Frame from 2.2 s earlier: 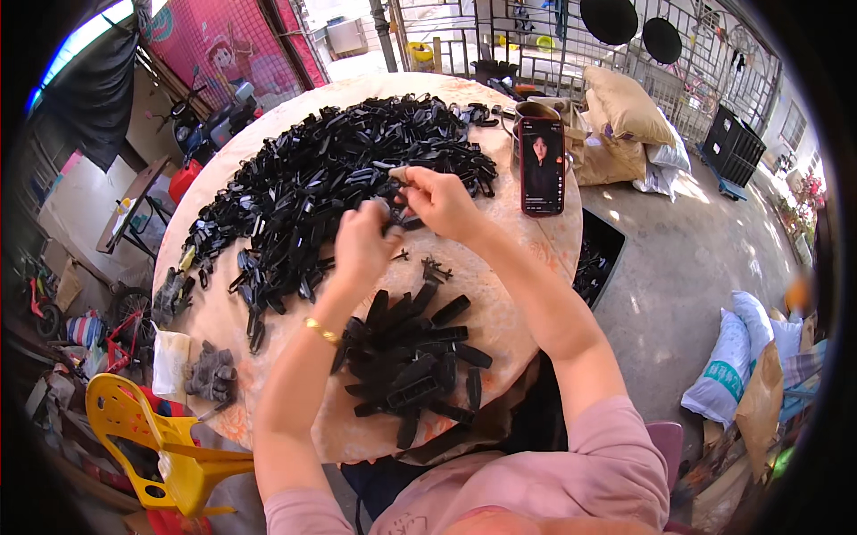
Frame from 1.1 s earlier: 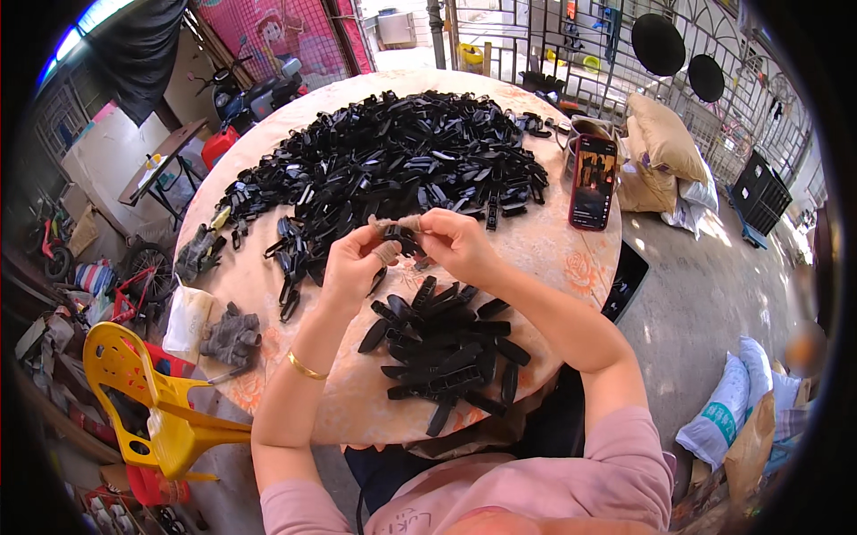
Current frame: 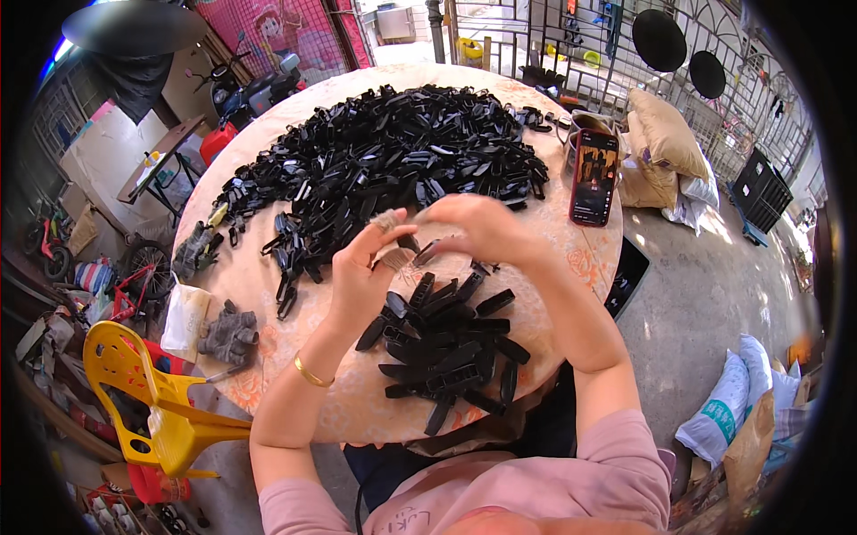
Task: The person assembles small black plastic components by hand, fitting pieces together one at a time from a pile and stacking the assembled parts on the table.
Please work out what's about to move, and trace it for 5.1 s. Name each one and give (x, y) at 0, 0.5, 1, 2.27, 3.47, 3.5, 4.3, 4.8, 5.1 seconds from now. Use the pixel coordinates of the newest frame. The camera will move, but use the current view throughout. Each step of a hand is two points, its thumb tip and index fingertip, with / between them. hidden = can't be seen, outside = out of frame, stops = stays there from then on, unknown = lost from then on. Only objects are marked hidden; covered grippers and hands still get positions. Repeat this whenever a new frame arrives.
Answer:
black plastic clip: (407, 242) (407, 311) hidden hidden hidden hidden hidden hidden hidden
left hand: (408, 248)/(405, 215) (436, 311)/(437, 288) (384, 249)/(391, 237) (386, 256)/(384, 232) (322, 298)/(281, 250) (324, 301)/(282, 253) (344, 227)/(345, 218) (404, 229)/(391, 212) (391, 226)/(386, 207)
right hand: (445, 236)/(431, 216) (487, 221)/(483, 211) (397, 276)/(399, 266) (402, 258)/(404, 241) (404, 328)/(381, 309) (403, 332)/(380, 313) (398, 288)/(384, 278) (436, 244)/(426, 229) (424, 221)/(410, 202)

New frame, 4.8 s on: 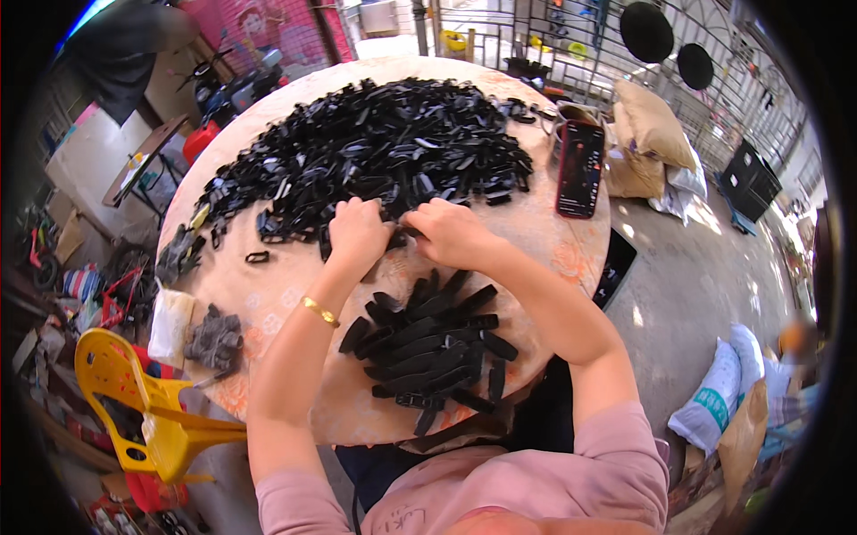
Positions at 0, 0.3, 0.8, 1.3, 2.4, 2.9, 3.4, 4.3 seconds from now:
black plastic clip: hidden (367, 214) (383, 233) (384, 237) hidden hidden hidden hidden
black plastic clip: hidden hidden hidden hidden hidden (349, 234) (378, 232) (383, 248)
left hand: (388, 225)/(375, 208) (375, 222)/(369, 203) (375, 238)/(374, 214) (378, 245)/(380, 224) (367, 275)/(376, 259) (348, 239)/(348, 226) (369, 237)/(374, 219) (368, 242)/(376, 226)
right hand: (421, 240)/(411, 224) (409, 217)/(394, 198) (402, 227)/(392, 215) (402, 231)/(391, 221) (400, 253)/(392, 245) (401, 208)/(405, 197) (395, 218)/(387, 219) (382, 272)/(384, 252)

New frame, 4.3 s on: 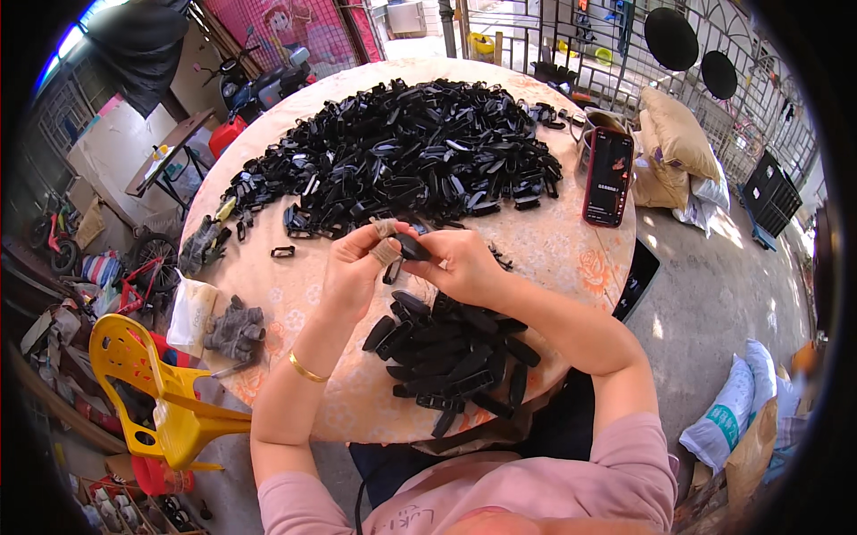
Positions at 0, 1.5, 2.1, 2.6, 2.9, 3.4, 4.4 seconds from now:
black plastic clip: hidden (416, 229) (416, 235) (443, 322) hidden hidden hidden
left hand: (397, 240)/(405, 225) (402, 234)/(408, 222) (397, 230)/(406, 216) (438, 296)/(449, 270) (402, 231)/(422, 222) (403, 239)/(405, 215) (404, 235)/(396, 201)
right hand: (409, 271)/(412, 251) (428, 232)/(423, 197) (411, 254)/(419, 238) (484, 202)/(472, 196) (451, 205)/(447, 189) (454, 194)/(455, 178) (423, 234)/(417, 214)

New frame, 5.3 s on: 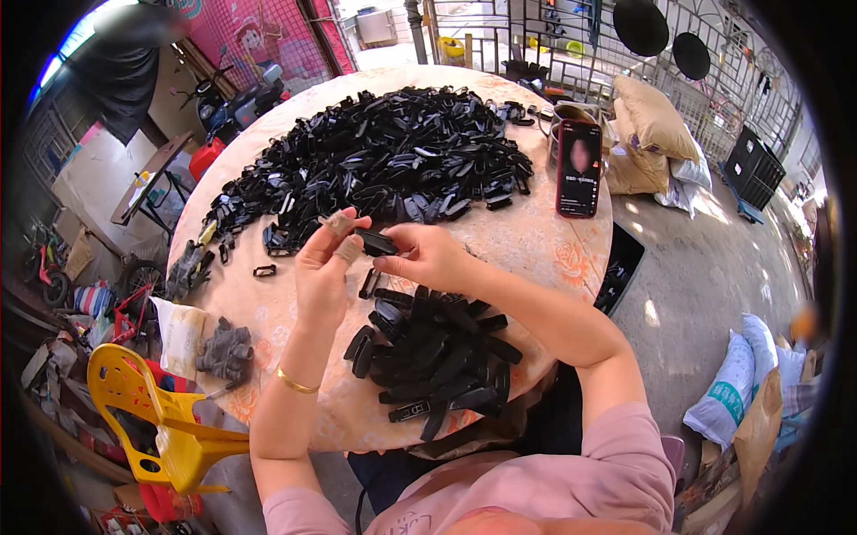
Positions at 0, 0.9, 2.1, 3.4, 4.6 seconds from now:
black plastic clip: (375, 242) (410, 320) hidden hidden hidden
black plastic clip: hidden hidden hidden (375, 248) (414, 302)
left hand: (356, 238)/(355, 212) (427, 331)/(431, 295) (365, 241)/(364, 235) (368, 251)/(374, 233) (415, 290)/(418, 283)
right hand: (378, 264)/(380, 245) (686, 504)/(739, 458) outside/(727, 520) (385, 245)/(379, 240) (461, 225)/(459, 211)

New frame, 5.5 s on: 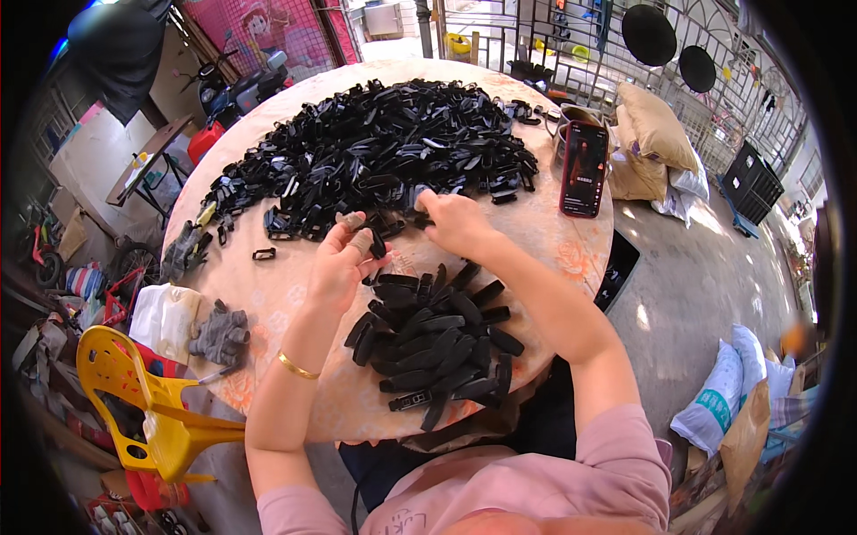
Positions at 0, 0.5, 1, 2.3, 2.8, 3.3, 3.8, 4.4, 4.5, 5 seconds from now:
black plastic clip: hidden hidden hidden (383, 229) (403, 236) (381, 225) (383, 227) (387, 241) (383, 243) hidden
left hand: (363, 230)/(367, 217) (378, 234)/(383, 221) (369, 231)/(372, 214) (439, 294)/(433, 284) (392, 245)/(395, 226) (364, 230)/(365, 211) (380, 240)/(376, 216) (375, 239)/(379, 222) (372, 240)/(376, 224) (411, 233)/(403, 233)
right hand: (425, 230)/(425, 206) (410, 217)/(402, 199) (401, 240)/(393, 215) (454, 205)/(439, 193) (430, 204)/(422, 194) (400, 229)/(388, 207) (397, 238)/(393, 217) (384, 264)/(386, 244) (388, 263)/(386, 244) (431, 233)/(429, 220)

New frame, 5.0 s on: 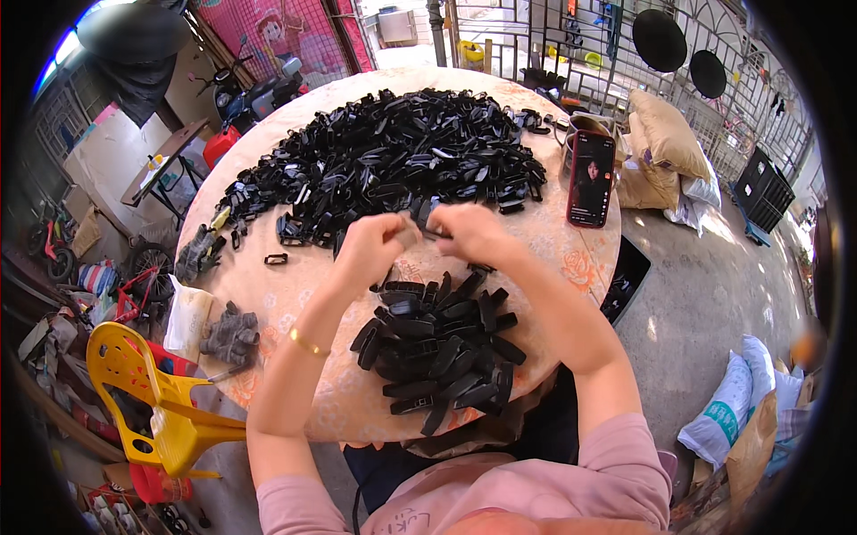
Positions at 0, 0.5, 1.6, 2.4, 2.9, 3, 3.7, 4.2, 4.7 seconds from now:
black plastic clip: hidden (454, 211) (398, 231) (397, 245) (447, 304) (458, 323) hidden hidden hidden
black plastic clip: hidden hidden hidden hidden hidden hidden hidden (378, 215) (394, 236)
left hand: (422, 240)/(414, 240) (445, 214)/(439, 207) (383, 226)/(394, 211) (384, 237)/(393, 223) (446, 310)/(440, 298) (457, 336)/(449, 321) (468, 250)/(482, 235) (393, 218)/(377, 212) (387, 236)/(393, 216)
right hand: (442, 241)/(441, 227) (471, 190)/(463, 174) (406, 233)/(400, 227) (394, 265)/(401, 256) (495, 158)/(514, 143) (496, 162)/(518, 150) (451, 187)/(447, 176) (464, 194)/(460, 182) (467, 200)/(464, 190)

